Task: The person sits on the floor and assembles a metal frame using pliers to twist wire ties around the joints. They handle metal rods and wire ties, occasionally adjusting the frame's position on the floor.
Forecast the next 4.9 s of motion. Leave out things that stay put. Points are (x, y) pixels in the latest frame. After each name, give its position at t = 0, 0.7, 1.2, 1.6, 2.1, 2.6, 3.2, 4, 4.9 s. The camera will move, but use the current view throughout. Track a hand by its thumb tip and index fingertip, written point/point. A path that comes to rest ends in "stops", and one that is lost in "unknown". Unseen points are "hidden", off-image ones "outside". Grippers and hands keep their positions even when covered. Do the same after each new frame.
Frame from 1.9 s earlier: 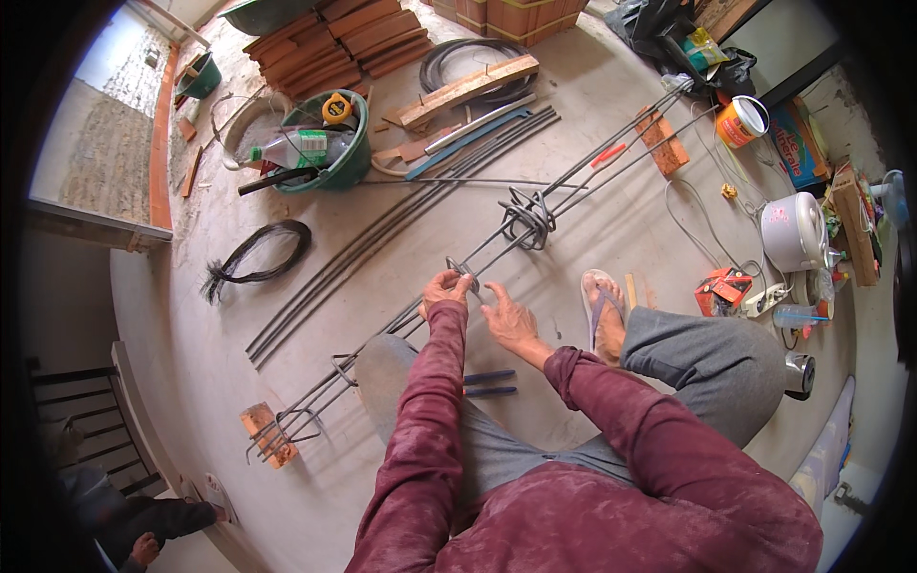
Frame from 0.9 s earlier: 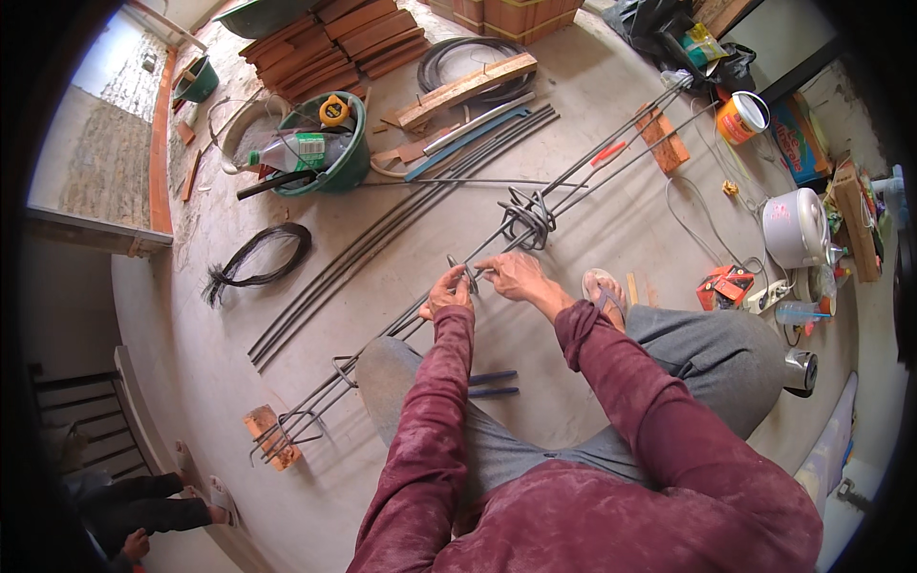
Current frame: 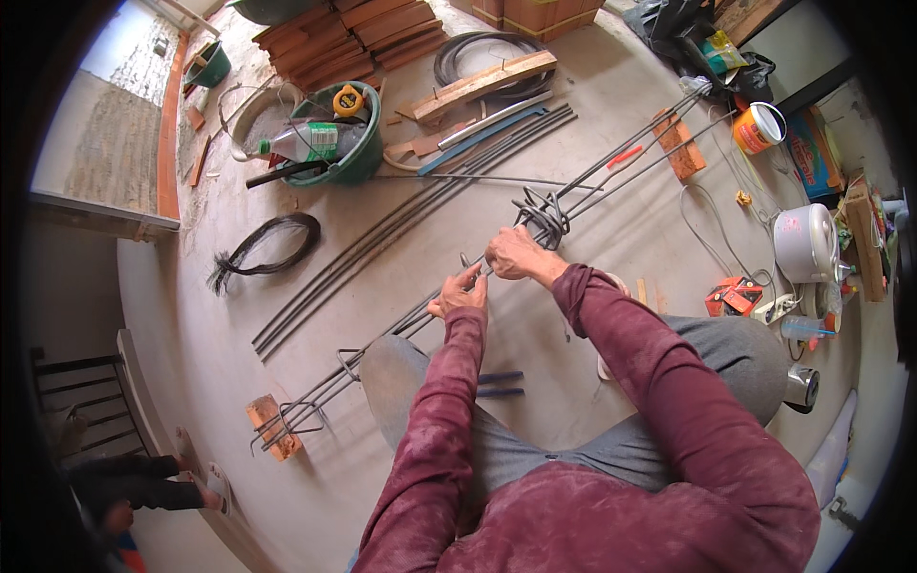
left hand: (483, 278)/(477, 267) (484, 276)/(477, 267) (487, 275)/(480, 266) (486, 276)/(477, 267) (489, 276)/(479, 267) (485, 279)/(477, 270) (489, 278)/(477, 274) (492, 286)/(480, 277) (488, 284)/(459, 259)
right hand: (496, 264)/(497, 265) (506, 299)/(505, 266) (494, 288)/(493, 265) (495, 284)/(489, 271) (503, 283)/(491, 262) (491, 278)/(493, 280) (502, 293)/(499, 283) (490, 282)/(503, 279) (486, 289)/(501, 281)

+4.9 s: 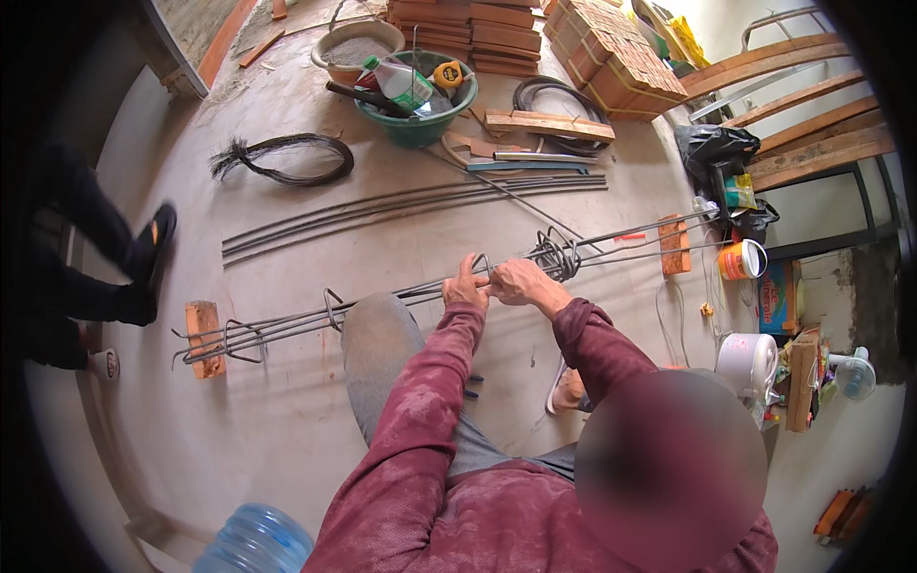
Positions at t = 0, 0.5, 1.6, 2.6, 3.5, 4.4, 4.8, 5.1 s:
blue-handled pliers: (473, 387) (473, 387) (473, 387) (548, 286) (525, 293) (521, 314) (518, 326) (518, 318)
left hand: (485, 289)/(471, 256) (493, 290)/(481, 257) (472, 276)/(466, 267) (496, 270)/(488, 278) stops
right hand: (490, 290)/(503, 289) (498, 281)/(492, 272) (471, 378)/(470, 359) (584, 316)/(572, 274) (564, 314)/(555, 275) (554, 346)/(560, 335) (540, 350)/(524, 356) (541, 371)/(544, 331)

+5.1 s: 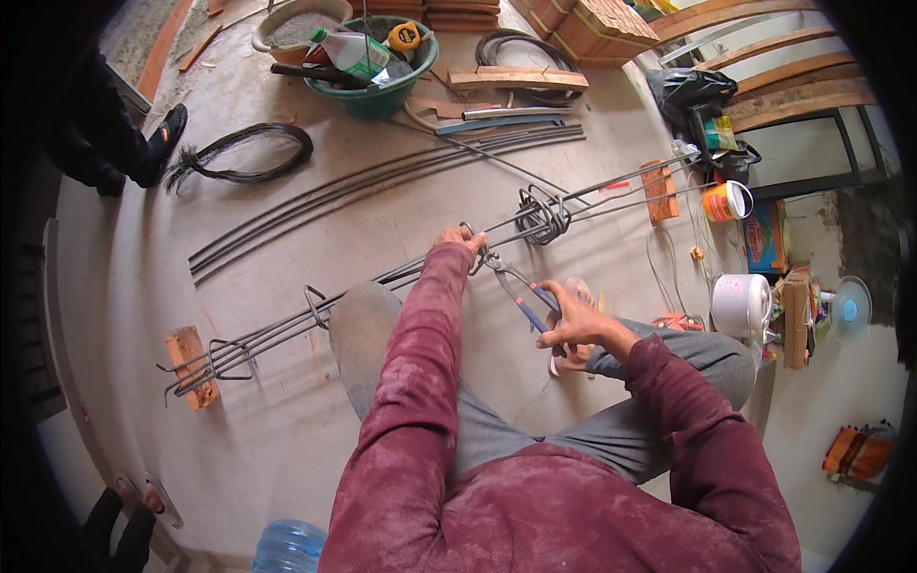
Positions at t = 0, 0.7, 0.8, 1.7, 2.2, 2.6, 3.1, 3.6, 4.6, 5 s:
blue-handled pliers: (521, 291) (527, 296) (529, 295) (522, 292) (524, 293) (528, 275) (537, 365) (464, 344) stops
coil of black tie wire: (245, 155) (245, 155) (245, 155) (245, 155) (245, 155) (245, 155) (245, 155) (245, 155) (282, 155) (345, 157)
left hand: (483, 236)/(475, 246) (485, 236)/(476, 245) (487, 237)/(480, 246) (484, 234)/(476, 245) (481, 236)/(473, 248) (478, 234)/(470, 246) (480, 231)/(468, 243) (471, 245)/(457, 234) (316, 162)/(315, 170) (322, 184)/(337, 161)
right hand: (548, 340)/(544, 296) (556, 313)/(528, 322) (548, 314)/(530, 315) (531, 318)/(535, 325) (540, 330)/(534, 309) (562, 302)/(568, 288) (541, 381)/(549, 390) (482, 351)/(475, 331) (610, 312)/(592, 297) (446, 125)/(434, 136)

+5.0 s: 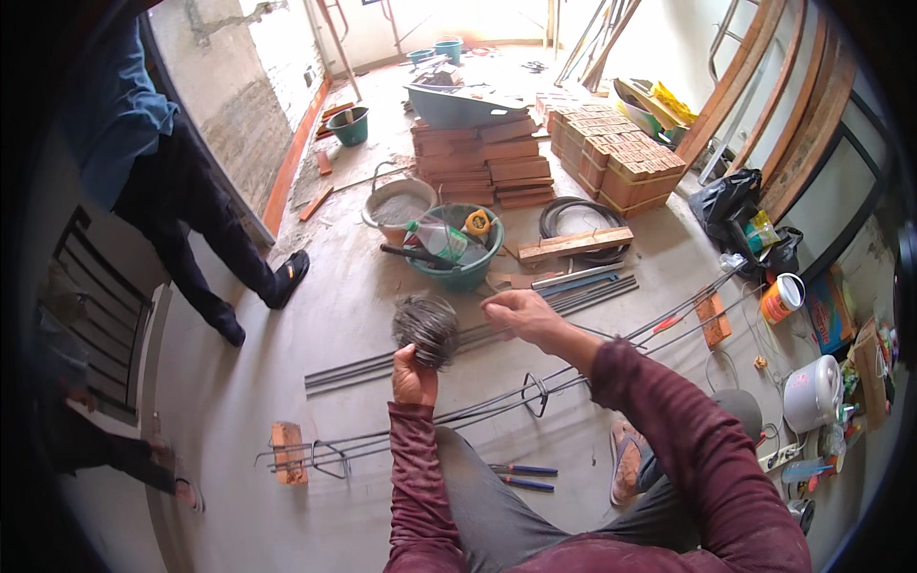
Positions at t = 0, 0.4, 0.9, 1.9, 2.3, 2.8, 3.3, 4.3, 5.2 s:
coil of black tie wire: (426, 329) (414, 363) (421, 366) (393, 332) stops
long thin wire strand: hidden (444, 347) (445, 348) (612, 352) (590, 396) (559, 473) (581, 398) (596, 458) (668, 477)
left hand: (410, 346)/(421, 331) (416, 375)/(421, 356) (446, 370)/(445, 366) (517, 353)/(559, 345) (503, 361)/(528, 348) (424, 446)/(447, 416) (428, 454)/(449, 434) (459, 459)/(473, 451) (588, 449)/(589, 454)
right hand: (489, 308)/(484, 315) (450, 347)/(451, 356) (456, 340)/(459, 347) (665, 353)/(659, 356) (658, 425)/(649, 426) (654, 434)/(646, 439) (656, 353)/(652, 337) (700, 431)/(700, 432) (730, 470)/(730, 463)

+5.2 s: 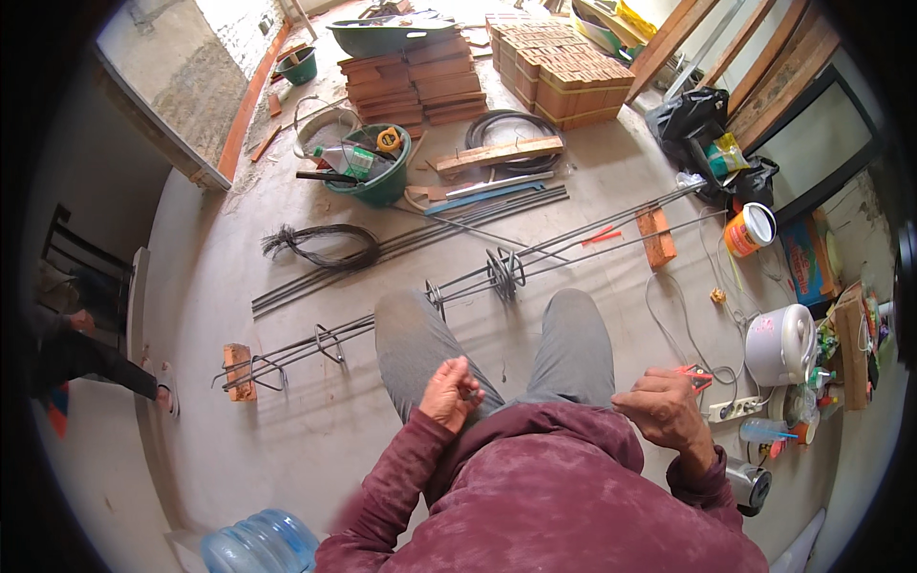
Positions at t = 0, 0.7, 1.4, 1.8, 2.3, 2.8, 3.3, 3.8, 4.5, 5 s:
long thin wire strand: (545, 403) (563, 426) (449, 376) (421, 346) (353, 409) (313, 389) (309, 425) (327, 404) (364, 404) (457, 400)
left hand: (462, 356)/(466, 361) (484, 319)/(485, 307) (268, 297)/(278, 289) (221, 338)/(224, 345) (196, 394)/(201, 397) (192, 448)/(202, 446) (179, 461)/(194, 455) (179, 435)/(190, 425) (215, 375)/(222, 356) (363, 353)/(388, 345)
right hand: (623, 412)/(621, 403) (688, 432)/(684, 430) (608, 361)/(605, 358) (640, 322)/(627, 313) (613, 369)/(607, 371) (552, 275)/(549, 273) (568, 293)/(553, 289) (577, 318)/(577, 322) (540, 386)/(541, 384) (530, 378)/(533, 376)

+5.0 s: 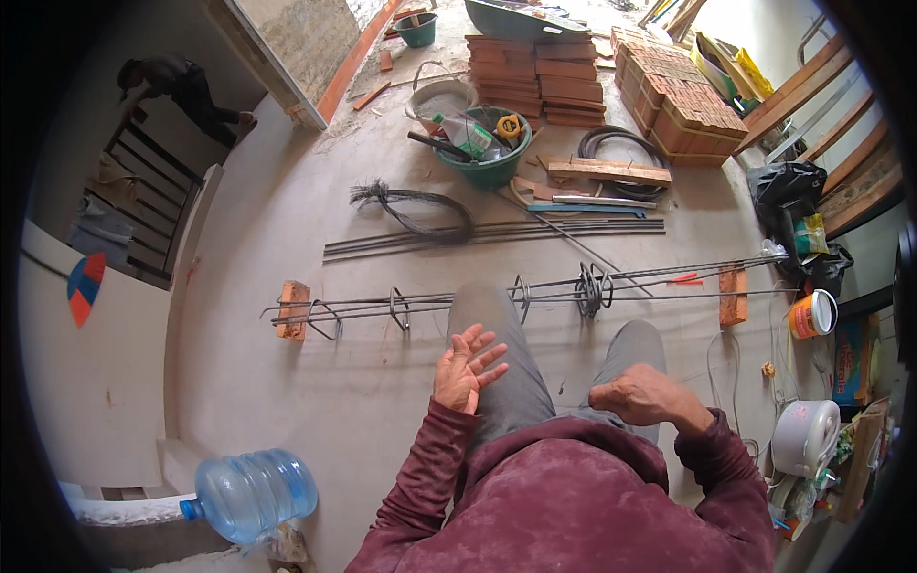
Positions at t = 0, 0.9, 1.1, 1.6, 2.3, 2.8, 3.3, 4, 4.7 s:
long thin wire strand: (530, 404) (497, 370) (478, 385) (439, 356) (527, 254) (425, 284) (466, 333) (457, 338) (474, 332)
left hand: (450, 332)/(474, 330) (371, 325)/(373, 321) (350, 315)/(347, 313) (310, 287)/(306, 285) (520, 291)/(542, 263) (296, 179)/(307, 146) (301, 210)/(307, 200) (279, 221)/(281, 216) (286, 235)/(289, 230)
right hand: (606, 403)/(608, 401) (666, 362)/(660, 356) (647, 416)/(639, 408) (639, 403)/(631, 398) (660, 189)/(671, 117) (586, 348)/(573, 333) (648, 383)/(635, 379) (659, 393)/(652, 390) (648, 407)/(641, 400)

